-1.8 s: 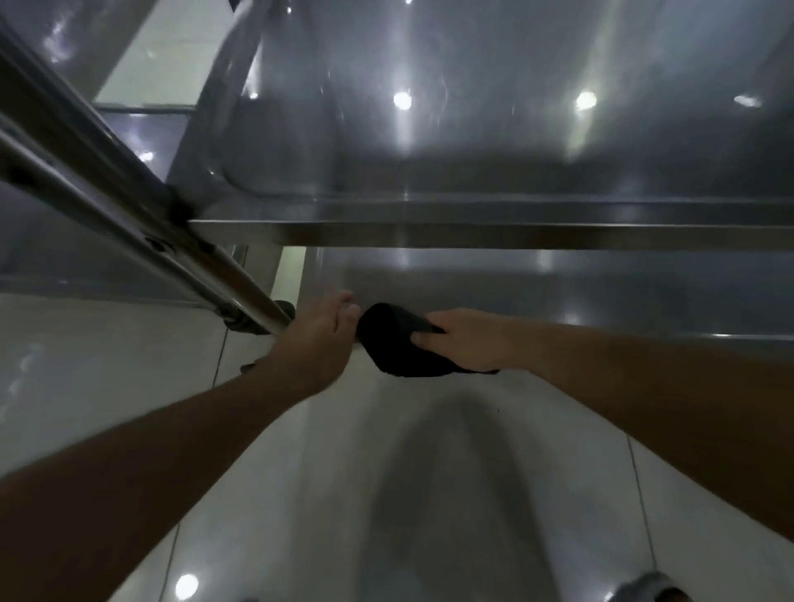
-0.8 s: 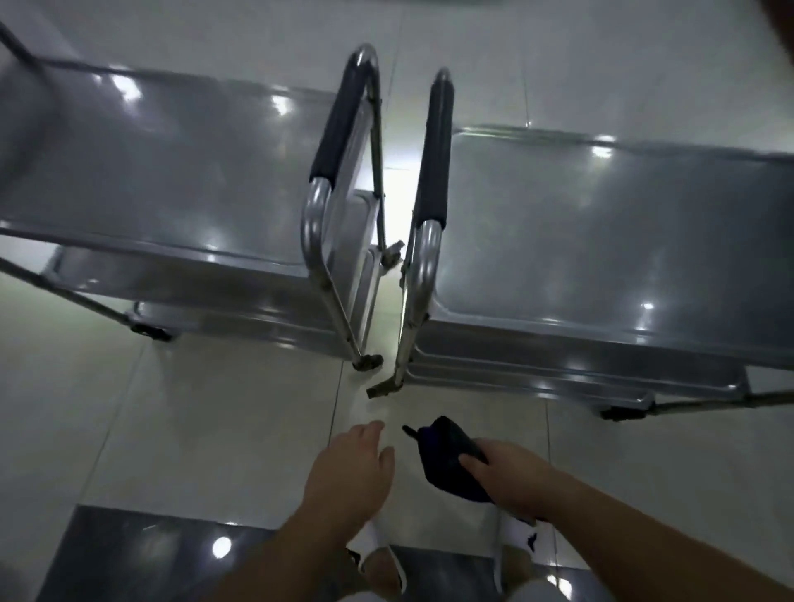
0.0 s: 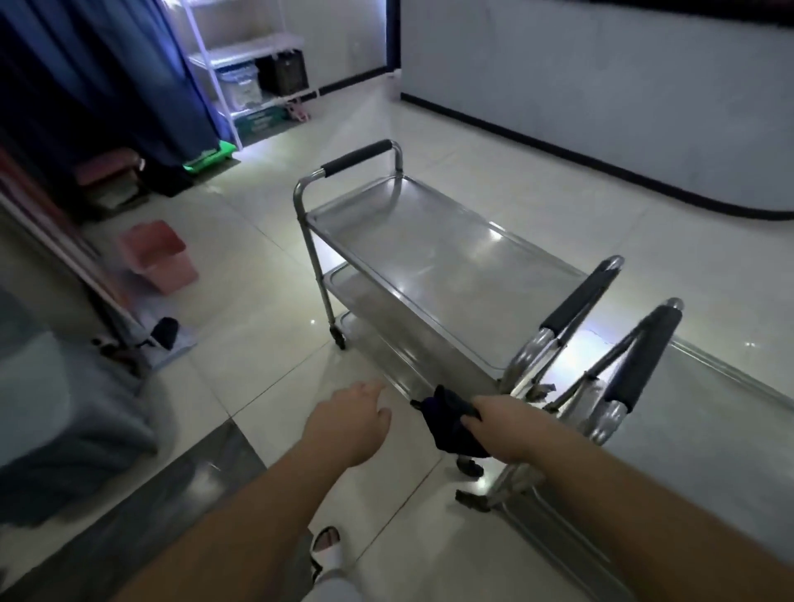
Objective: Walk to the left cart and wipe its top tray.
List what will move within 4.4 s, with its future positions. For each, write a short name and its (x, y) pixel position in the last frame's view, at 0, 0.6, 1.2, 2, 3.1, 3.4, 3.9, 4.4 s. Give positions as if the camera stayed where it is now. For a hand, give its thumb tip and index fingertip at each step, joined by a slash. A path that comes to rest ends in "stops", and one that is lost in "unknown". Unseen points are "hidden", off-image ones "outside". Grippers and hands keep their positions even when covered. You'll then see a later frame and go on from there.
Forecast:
dark purple cleaning cloth: (454, 422) (345, 323) (353, 247) (347, 196) (394, 183) (408, 178) (350, 224) (404, 210)
left hand: (387, 402)/(382, 379) (283, 299)/(290, 288) (305, 222)/(308, 219) (334, 151)/(339, 145) (357, 167)/(365, 147) stops
right hand: (463, 415)/(472, 424) (353, 320)/(357, 327) (360, 244)/(363, 251) (350, 194)/(347, 202) (376, 179)/(391, 176) (388, 173)/(405, 172) (334, 227)/(350, 216) (390, 208)/(406, 204)

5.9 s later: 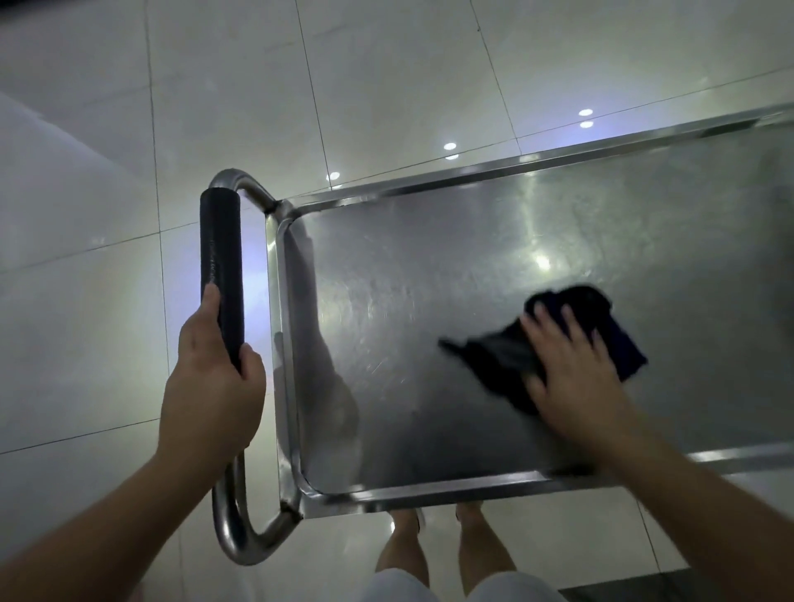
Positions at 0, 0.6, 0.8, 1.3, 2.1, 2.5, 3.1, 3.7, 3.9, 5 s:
dark purple cleaning cloth: (552, 345) (566, 300) (460, 433) (584, 415) (447, 380) (494, 335) (512, 232) (294, 311) (347, 225) (414, 268)
right hand: (529, 378)/(524, 323) (540, 326)/(541, 280) (428, 483)/(430, 412) (554, 431)/(567, 380) (431, 414)/(425, 360) (456, 344)/(478, 306) (491, 249)/(500, 208) (265, 374)/(250, 343) (326, 249)/(321, 206) (396, 293)/(392, 251)

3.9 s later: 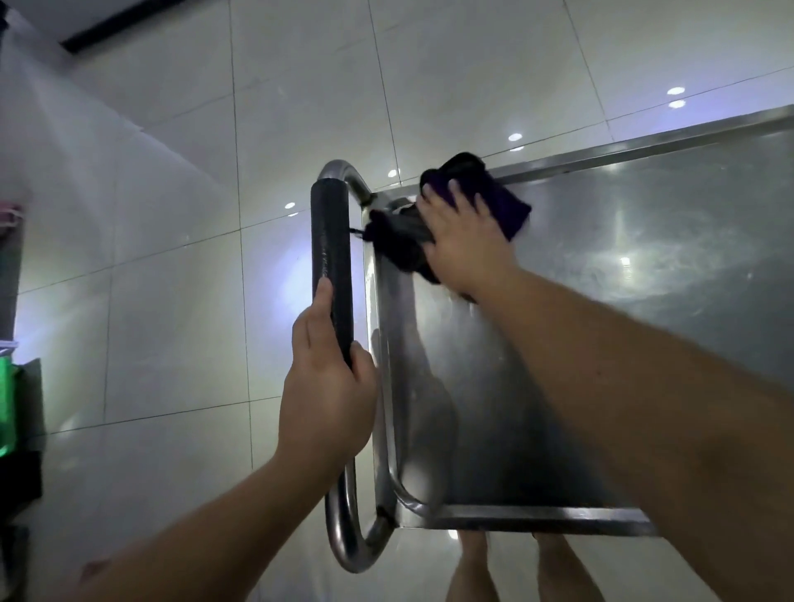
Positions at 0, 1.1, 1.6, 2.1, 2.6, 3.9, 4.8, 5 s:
dark purple cleaning cloth: (449, 217) (527, 263) (699, 441) outside outside outside outside outside
left hand: (358, 342)/(321, 285) (356, 344)/(322, 284) (358, 342)/(324, 286) (372, 348)/(336, 284) (456, 393)/(458, 333) (683, 353)/(657, 302) (682, 352)/(656, 302) (677, 350)/(655, 301)
right hand: (427, 242)/(421, 196) (506, 291)/(500, 244) (676, 481)/(655, 423) outside outside outside outside outside

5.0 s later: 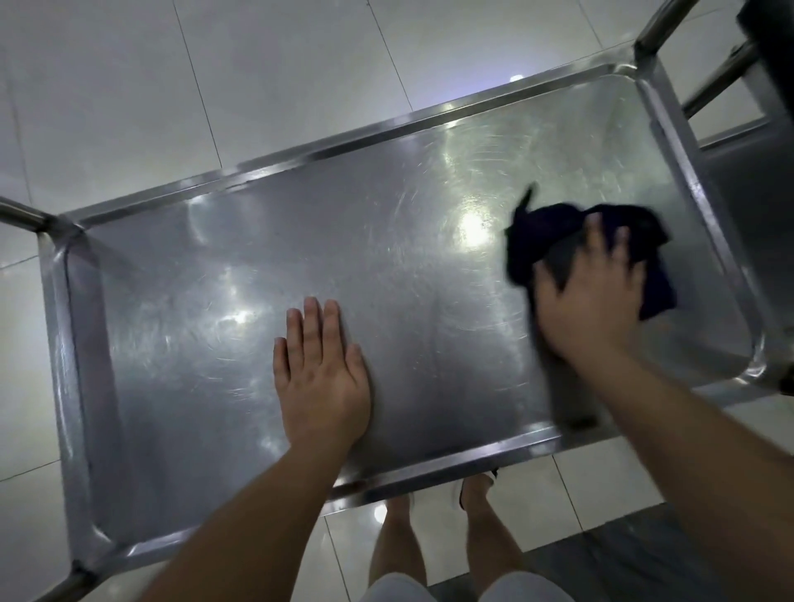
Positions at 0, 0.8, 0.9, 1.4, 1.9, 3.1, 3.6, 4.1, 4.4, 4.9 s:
dark purple cleaning cloth: (588, 258) (586, 179) (469, 203) (523, 91) (325, 185) (684, 337) (568, 120) (615, 361) (493, 126) (518, 339)
right hand: (538, 270)/(577, 244) (536, 181)/(579, 161) (429, 231)/(450, 194) (489, 108)/(509, 70) (304, 228)/(294, 191) (641, 362)/(644, 316) (536, 148)/(544, 105) (592, 405)/(575, 342) (466, 147)/(479, 105) (500, 384)/(488, 333)

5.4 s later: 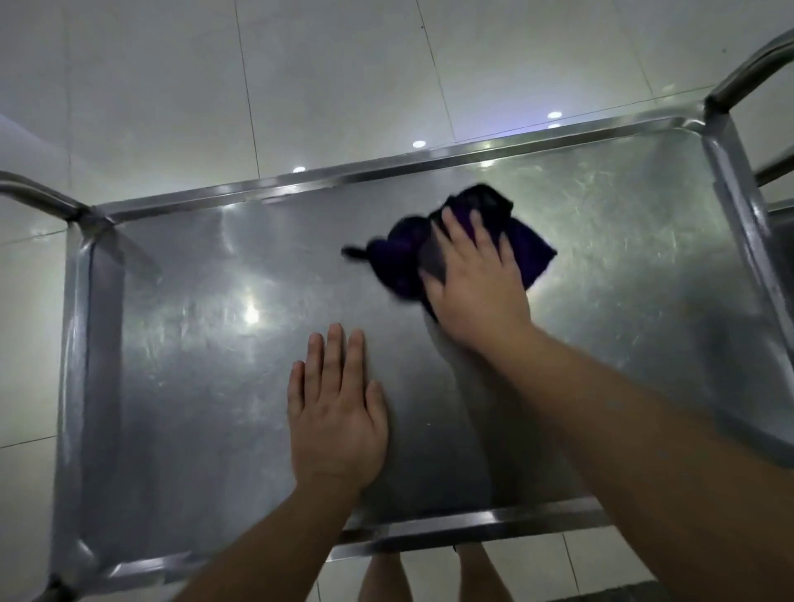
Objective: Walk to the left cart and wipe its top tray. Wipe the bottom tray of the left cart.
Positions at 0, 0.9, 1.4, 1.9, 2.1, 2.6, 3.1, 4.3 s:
dark purple cleaning cloth: (457, 248) (520, 531) outside outside outside outside outside (236, 492)
left hand: (368, 382)/(348, 333) (365, 380)/(345, 332) (362, 379)/(350, 332) (303, 566)/(299, 495) outside outside outside (174, 518)/(176, 502)
right hand: (427, 272)/(439, 223) (496, 544)/(498, 538) outside outside outside outside outside (224, 504)/(225, 496)

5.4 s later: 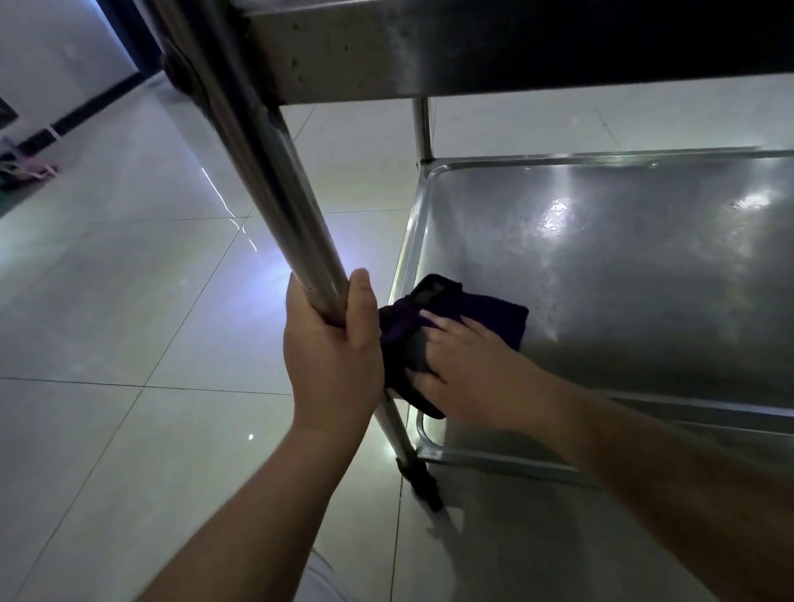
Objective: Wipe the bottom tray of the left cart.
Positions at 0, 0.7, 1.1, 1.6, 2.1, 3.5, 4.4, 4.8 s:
dark purple cleaning cloth: (444, 333) (445, 321) (698, 358) (453, 331) (747, 300) (711, 344) outside (767, 402)
left hand: (354, 273)/(344, 292) (352, 268)/(343, 287) (360, 273)/(351, 294) (352, 269)/(344, 284) (357, 272)/(359, 293) (348, 278)/(339, 288) (341, 278)/(336, 285) (355, 289)/(340, 287)
right hand: (409, 370)/(394, 364) (394, 348)/(378, 309) (644, 374)/(654, 330) (431, 353)/(404, 311) (695, 304)/(704, 278) (678, 361)/(659, 308) outside (720, 412)/(691, 376)

